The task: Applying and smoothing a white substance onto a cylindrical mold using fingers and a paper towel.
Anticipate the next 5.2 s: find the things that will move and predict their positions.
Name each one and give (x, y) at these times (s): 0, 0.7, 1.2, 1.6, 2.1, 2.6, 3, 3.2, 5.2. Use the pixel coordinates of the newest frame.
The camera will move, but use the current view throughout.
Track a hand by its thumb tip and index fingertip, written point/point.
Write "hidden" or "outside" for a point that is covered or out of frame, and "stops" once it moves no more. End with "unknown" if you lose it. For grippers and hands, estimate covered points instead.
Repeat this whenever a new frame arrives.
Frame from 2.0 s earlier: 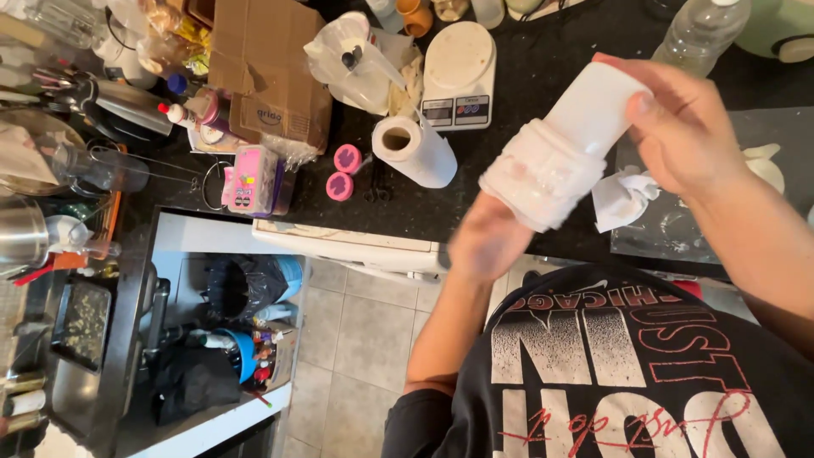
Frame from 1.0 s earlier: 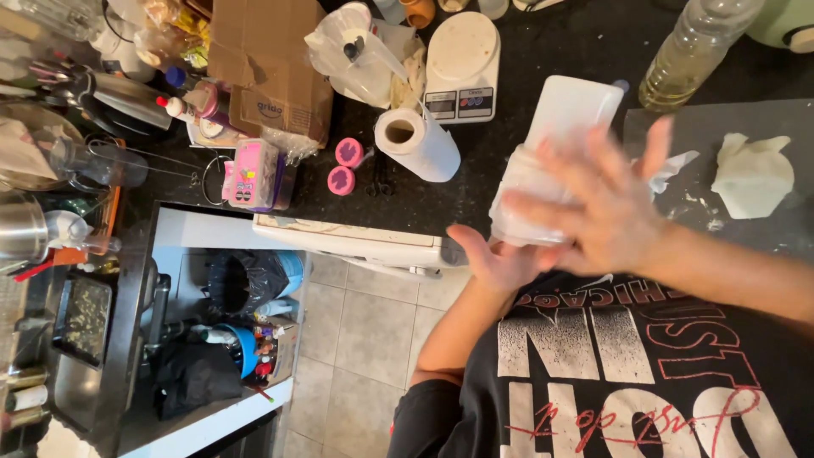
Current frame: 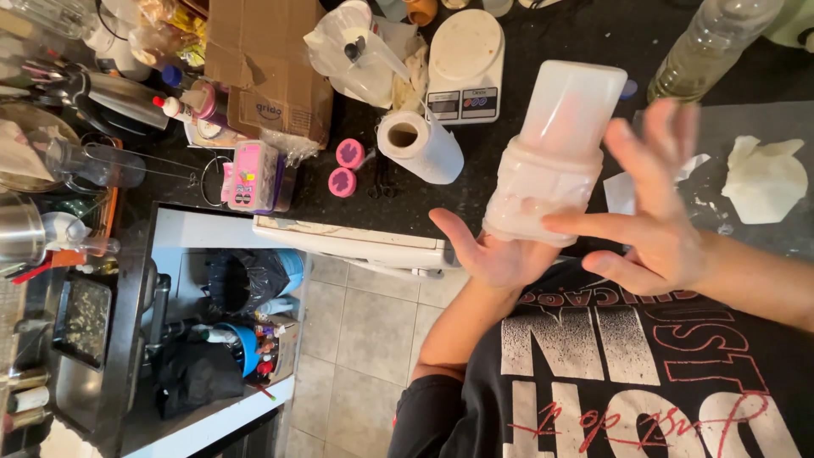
white cylindrical silicone mold: (555, 153) (542, 157) (554, 160) (565, 170) (525, 173) (529, 178) (538, 174) (547, 171) (540, 159)
crumpled white paper towel: (630, 188) (630, 188) (630, 188) (630, 188) (630, 188) (642, 171) (664, 153) (657, 159) (660, 177)
left hand: (434, 212)/(539, 150) (438, 212)/(564, 155) (429, 217)/(539, 135) (435, 233)/(543, 145) (429, 231)/(504, 151) (448, 208)/(520, 163) (443, 215)/(521, 154) (453, 218)/(533, 151) (450, 180)/(530, 125)
right hand: (591, 259)/(548, 216) (573, 269)/(536, 207) (678, 231)/(606, 203) (649, 235)/(580, 177) (693, 154)/(695, 124) (655, 185)/(632, 181) (680, 168)/(702, 182) (686, 168)/(697, 163) unknown

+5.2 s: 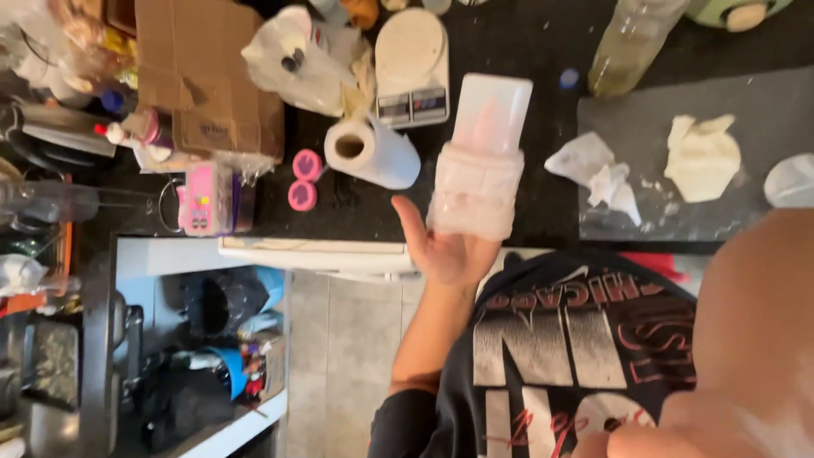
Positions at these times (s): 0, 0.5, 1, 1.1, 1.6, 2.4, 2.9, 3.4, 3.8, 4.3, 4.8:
white cylindrical silicone mold: (481, 156) (482, 151) (472, 153) (473, 152) (489, 155) (479, 156) (486, 151) (461, 148) (470, 150) (478, 140) (477, 142)
crumpled white paper towel: (596, 173) (596, 173) (596, 173) (587, 152) (607, 153) (531, 161) (531, 161) (531, 161) (607, 130) (617, 129) (535, 173)
left hand: (393, 188)/(468, 123) (390, 191)/(466, 126) (389, 199)/(457, 139) (391, 197)/(458, 138) (396, 195)/(479, 130) (376, 221)/(495, 138) (396, 215)/(490, 156) (380, 209)/(455, 137) (392, 201)/(460, 137) (384, 182)/(466, 121) (371, 183)/(478, 116)

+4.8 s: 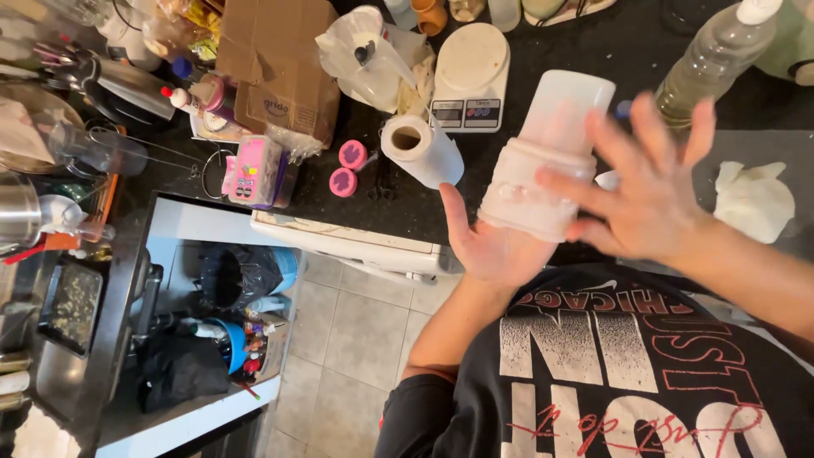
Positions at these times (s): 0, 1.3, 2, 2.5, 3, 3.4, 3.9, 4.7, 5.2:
white cylindrical silicone mold: (548, 155) (514, 154) (543, 154) (569, 135) (603, 137) (577, 134) (593, 144) (558, 140) (569, 136)
left hand: (442, 177)/(550, 133) (417, 179)/(511, 135) (436, 171)/(529, 134) (504, 195)/(563, 146) (498, 171)/(607, 128) (476, 175)/(592, 118) (478, 178)/(591, 134) (443, 175)/(560, 116) (468, 187)/(574, 139)
right hand: (568, 244)/(534, 179) (577, 273)/(552, 218) (564, 262)/(548, 202) (573, 245)/(555, 171) (597, 254)/(573, 168) (617, 250)/(590, 161) (602, 249)/(571, 163) (606, 256)/(578, 179) (571, 264)/(536, 195)

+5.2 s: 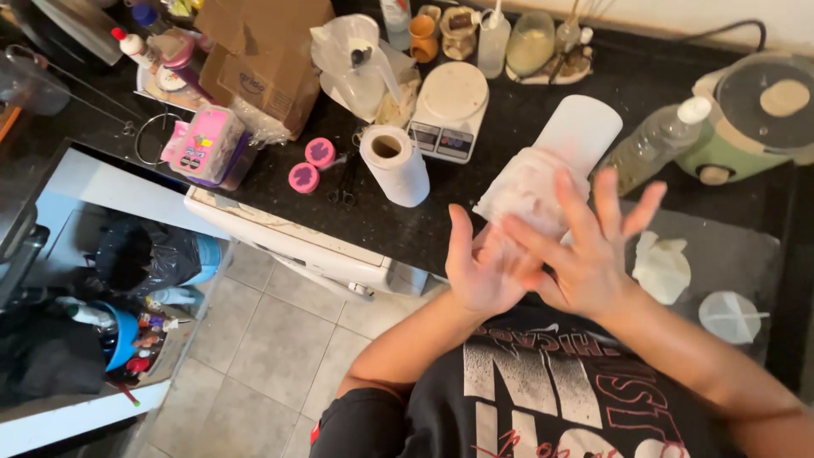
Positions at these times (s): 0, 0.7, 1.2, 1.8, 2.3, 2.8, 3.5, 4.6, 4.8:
white cylindrical silicone mold: (548, 174) (536, 181) (529, 179) (542, 178) (542, 183) (544, 198) (571, 221) (536, 204) (513, 185)
left hand: (448, 202)/(550, 179) (414, 186)/(532, 155) (409, 194)/(525, 163) (413, 206)/(529, 165) (425, 181)/(515, 168) (431, 192)/(529, 174) (441, 194)/(552, 186) (418, 197)/(516, 178) (405, 203)/(491, 167)
right hand: (530, 290)/(507, 222) (546, 275)/(533, 201) (554, 297)/(536, 225) (553, 299)/(538, 232) (544, 291)/(545, 237) (615, 274)/(608, 193) (674, 178)/(562, 153) (656, 198)/(547, 164) (646, 202)/(559, 186)

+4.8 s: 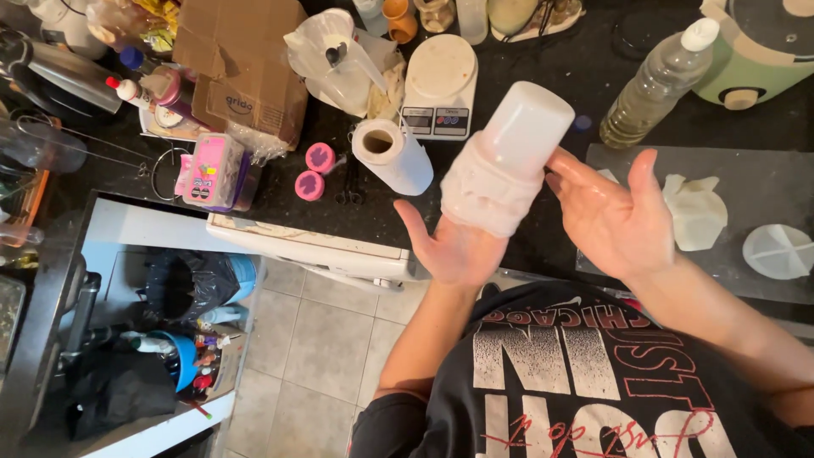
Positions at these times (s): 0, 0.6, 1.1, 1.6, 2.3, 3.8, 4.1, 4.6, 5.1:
white cylindrical silicone mold: (506, 160) (494, 157) (481, 160) (516, 168) (542, 214) (539, 205) (546, 199) (509, 173) (508, 139)
crumpled white paper towel: (608, 178) (608, 178) (608, 178) (594, 192) hidden hidden (619, 216) stops
left hand: (398, 200)/(481, 145) (403, 214)/(469, 150) (421, 221)/(460, 165) (416, 185)/(496, 152) (423, 190)/(531, 168) (561, 335)/(562, 230) (593, 322)/(580, 219) (524, 314)/(543, 203) (415, 219)/(491, 153)
right hand: (647, 155)/(549, 155) (634, 144)/(538, 150) (647, 190)/(638, 160) (607, 212)/(600, 207) (642, 298)/(553, 189) (595, 264)/(553, 170) (598, 222)/(538, 121) (606, 239)/(596, 155) (563, 265)/(550, 188)

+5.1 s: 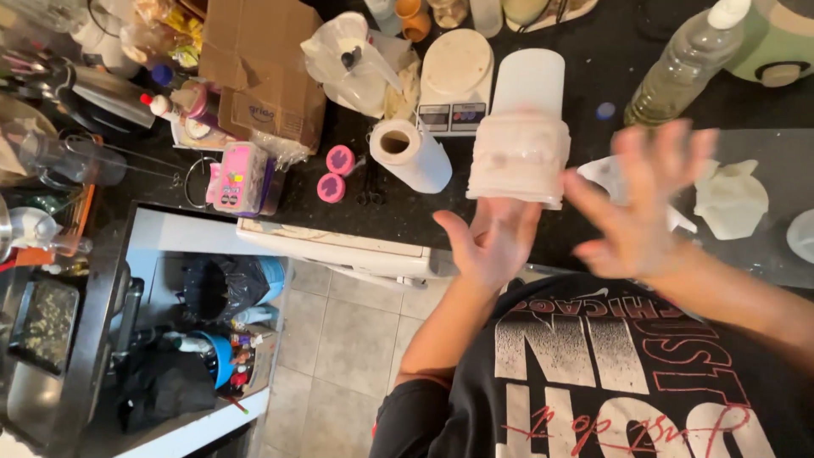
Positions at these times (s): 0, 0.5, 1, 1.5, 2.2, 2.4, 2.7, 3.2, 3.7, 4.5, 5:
white cylindrical silicone mold: (523, 131) (537, 134) (549, 156) (542, 143) (484, 138) (493, 144) (476, 146) (493, 159) (507, 165) (566, 197) (601, 262)
left hand: (431, 215)/(506, 146) (427, 198)/(511, 146) (506, 211)/(546, 170) (457, 204)/(535, 156) (381, 186)/(461, 141) (415, 184)/(477, 149) (387, 196)/(464, 144) (465, 279)/(499, 187) (503, 302)/(523, 188) (509, 212)/(546, 157) (560, 268)/(582, 225)
right hand: (584, 256)/(568, 178) (539, 258)/(518, 197) (537, 239)/(516, 163) (532, 268)/(509, 196) (511, 254)/(491, 200) (510, 250)/(493, 181) (506, 258)/(486, 203) (494, 257)/(463, 187) (544, 264)/(509, 208) (614, 185)/(609, 162) (612, 252)/(593, 230)

